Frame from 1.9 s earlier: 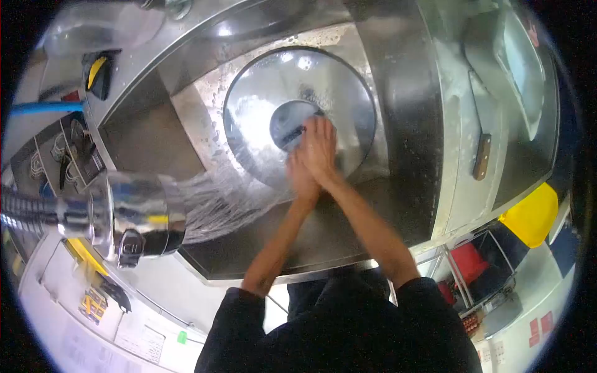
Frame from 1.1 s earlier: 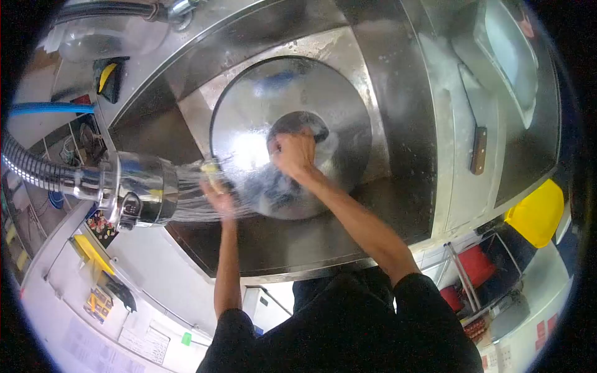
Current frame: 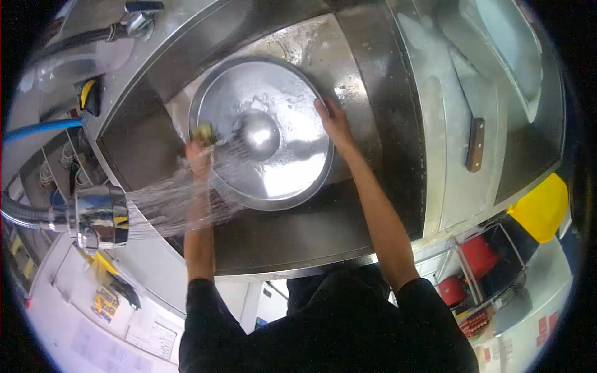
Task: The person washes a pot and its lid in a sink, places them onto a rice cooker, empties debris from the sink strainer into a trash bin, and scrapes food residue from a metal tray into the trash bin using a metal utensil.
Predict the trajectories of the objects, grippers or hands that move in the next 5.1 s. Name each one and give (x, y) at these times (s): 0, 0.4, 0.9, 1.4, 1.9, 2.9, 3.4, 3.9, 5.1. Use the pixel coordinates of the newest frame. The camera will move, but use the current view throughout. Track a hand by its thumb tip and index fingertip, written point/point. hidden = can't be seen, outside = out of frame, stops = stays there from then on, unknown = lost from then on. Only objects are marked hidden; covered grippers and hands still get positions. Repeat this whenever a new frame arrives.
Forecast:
round steel pot lid: (260, 133) (246, 138) (240, 141) (243, 147) (235, 151) (254, 144) (252, 149) (253, 141) (257, 156)
yellow and green sponge: (202, 134) (206, 152) (210, 172) (212, 86) (210, 84) (204, 141) (236, 81) (303, 196) (259, 83)
left hand: (212, 138)/(204, 133) (309, 149)/(303, 137) (221, 171)/(214, 169) (211, 90)/(206, 91) (208, 86)/(205, 89) (209, 147)/(202, 141) (238, 103)/(233, 90) (297, 195)/(289, 183) (264, 103)/(253, 91)
right hand: (317, 100)/(317, 99) (297, 103)/(296, 90) (282, 119)/(284, 97) (285, 131)/(284, 100) (291, 140)/(275, 101) (301, 129)/(299, 104) (303, 136)/(302, 110) (312, 133)/(313, 108) (312, 163)/(322, 133)

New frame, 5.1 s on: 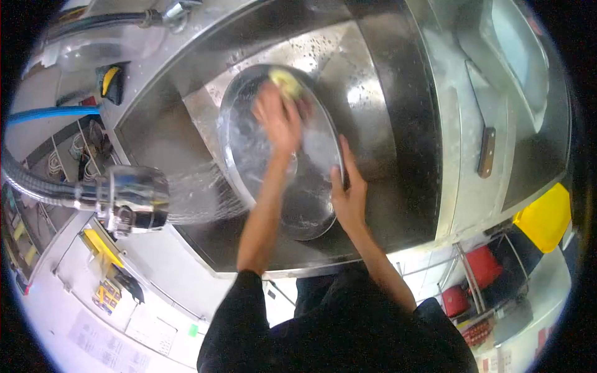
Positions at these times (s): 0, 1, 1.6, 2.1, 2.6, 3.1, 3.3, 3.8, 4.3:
round steel pot lid: (284, 154) (276, 153) (279, 144) (299, 140) (285, 155) (271, 150) (271, 155) (285, 145) (290, 149)
yellow and green sponge: (285, 84) (252, 127) (273, 111) (260, 171) (249, 75) (328, 205) (288, 118) (290, 188) (273, 67)
left hand: (290, 104)/(279, 91) (271, 147)/(268, 135) (285, 131)/(273, 115) (273, 183)/(266, 175) (256, 85)/(251, 82) (328, 202)/(320, 193) (289, 127)/(282, 123) (295, 188)/(290, 181) (281, 89)/(276, 80)
right hand: (336, 163)/(347, 136) (327, 174)/(331, 143) (335, 163)/(339, 134) (368, 148)/(374, 126) (341, 164)/(345, 135) (328, 170)/(329, 143) (324, 169)/(328, 138) (338, 159)/(344, 130) (344, 152)/(350, 121)

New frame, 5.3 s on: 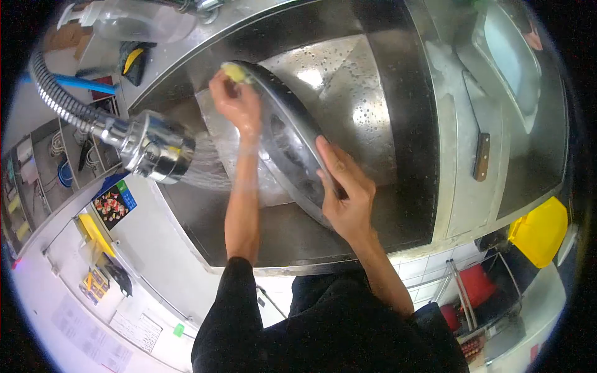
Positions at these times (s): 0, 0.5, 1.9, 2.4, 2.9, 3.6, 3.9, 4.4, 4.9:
round steel pot lid: (287, 142) (283, 127) (313, 136) (295, 136) (298, 134) (289, 135) (300, 135) (291, 138) (292, 129)
yellow and green sponge: (235, 73) hidden (253, 109) (339, 129) (335, 194) (349, 170) (259, 94) (289, 132) (263, 179)
left hand: (244, 82)/(237, 75) (328, 205)/(322, 195) (251, 117)/(248, 111) (342, 138)/(339, 127) (328, 198)/(335, 193) (341, 173)/(346, 163) (264, 104)/(259, 96) (297, 133)/(286, 124) (255, 162)/(266, 165)
right hand: (323, 170)/(323, 138) (323, 172)/(323, 140) (360, 142)/(366, 118) (346, 120)/(346, 106) (346, 111)/(346, 97) (339, 120)/(339, 103) (352, 121)/(354, 104) (351, 134)/(356, 119) (339, 197)/(330, 159)

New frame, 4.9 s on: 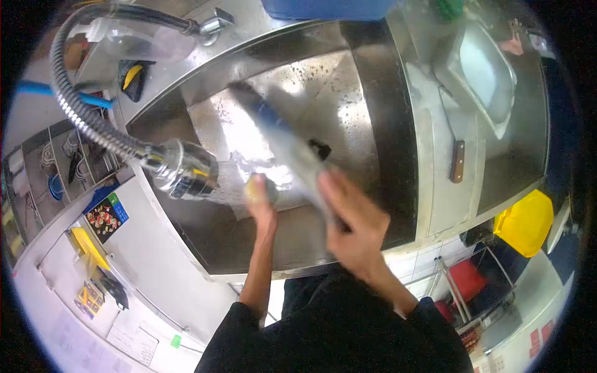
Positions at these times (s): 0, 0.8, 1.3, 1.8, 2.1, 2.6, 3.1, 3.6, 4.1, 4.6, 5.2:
round steel pot lid: (291, 151) (293, 150) (291, 145) (291, 145) (291, 145) (291, 145) (291, 145) (293, 146) (297, 154) (293, 159) (289, 175)
yellow and green sponge: (258, 190) (223, 195) (272, 164) (246, 172) (253, 162) (322, 150) (479, 65) stops
flexible chrome faucet: (187, 170) (187, 170) (187, 170) (187, 170) (187, 170) (187, 170) (187, 170) (187, 170) (187, 170) (161, 171) (163, 202)
left hand: (252, 176)/(262, 177) (224, 193)/(226, 191) (255, 150)/(269, 154) (229, 163)/(255, 178) (245, 153)/(257, 153) (250, 161)/(272, 136) (220, 168)/(256, 152) (298, 157)/(299, 156) (151, 210)/(134, 171) (146, 169)/(155, 134) (229, 229)/(228, 214)
right hand: (331, 205)/(324, 176) (290, 146)/(292, 151) (285, 145)/(282, 144) (250, 145)/(239, 164) (253, 143)/(245, 149) (320, 155)/(327, 139) (476, 68)/(500, 69) (300, 161)/(310, 158) (289, 163)/(296, 168) (273, 190)/(289, 177) (306, 207)/(313, 191)

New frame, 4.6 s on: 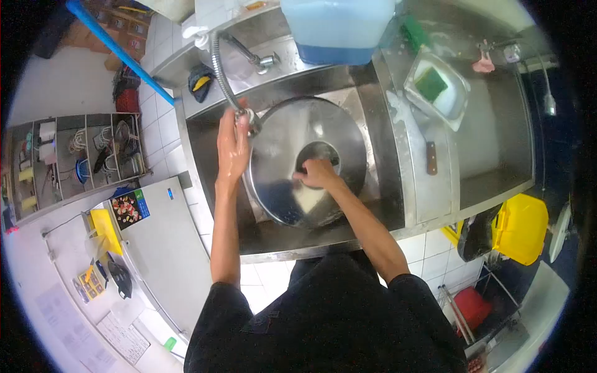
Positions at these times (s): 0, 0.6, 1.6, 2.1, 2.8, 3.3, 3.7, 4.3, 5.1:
round steel pot lid: (310, 162) (307, 167) (315, 146) (309, 163) (316, 160) (312, 160) (311, 163) (295, 176) (308, 171)
left hand: (242, 118)/(244, 108) (265, 188)/(264, 181) (240, 224)/(244, 221) (237, 194)/(221, 189) (264, 234)/(256, 221) (214, 211)/(212, 202) (244, 185)/(235, 180) (266, 214)/(249, 195) (271, 157)/(272, 152)
right hand: (295, 176)/(307, 170) (318, 183)/(324, 173) (308, 170)/(305, 158) (312, 176)/(308, 176) (316, 159)/(315, 140) (307, 184)/(293, 172) (319, 189)/(309, 188) (323, 182)/(320, 174) (379, 211)/(376, 204)

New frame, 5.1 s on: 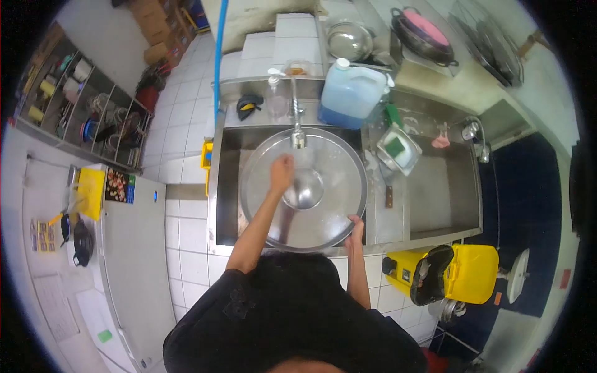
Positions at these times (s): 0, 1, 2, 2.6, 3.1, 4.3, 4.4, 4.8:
round steel pot lid: (303, 189) (329, 184) (325, 180) (271, 184) (286, 206) (310, 212) (315, 216) (332, 226)
left hand: (293, 162)/(292, 161) (295, 191)/(293, 176) (261, 173)/(254, 164) (251, 203)/(250, 195) (286, 233)/(284, 220) (282, 205)/(282, 199) (299, 211)/(298, 203) (310, 206)/(311, 205)
right hand: (351, 217)/(349, 214) (368, 225)/(367, 224) (374, 215)/(369, 210) (290, 170)/(285, 169) (324, 209)/(324, 207) (337, 245)/(343, 236) (335, 245)/(343, 237) (357, 276)/(348, 265)

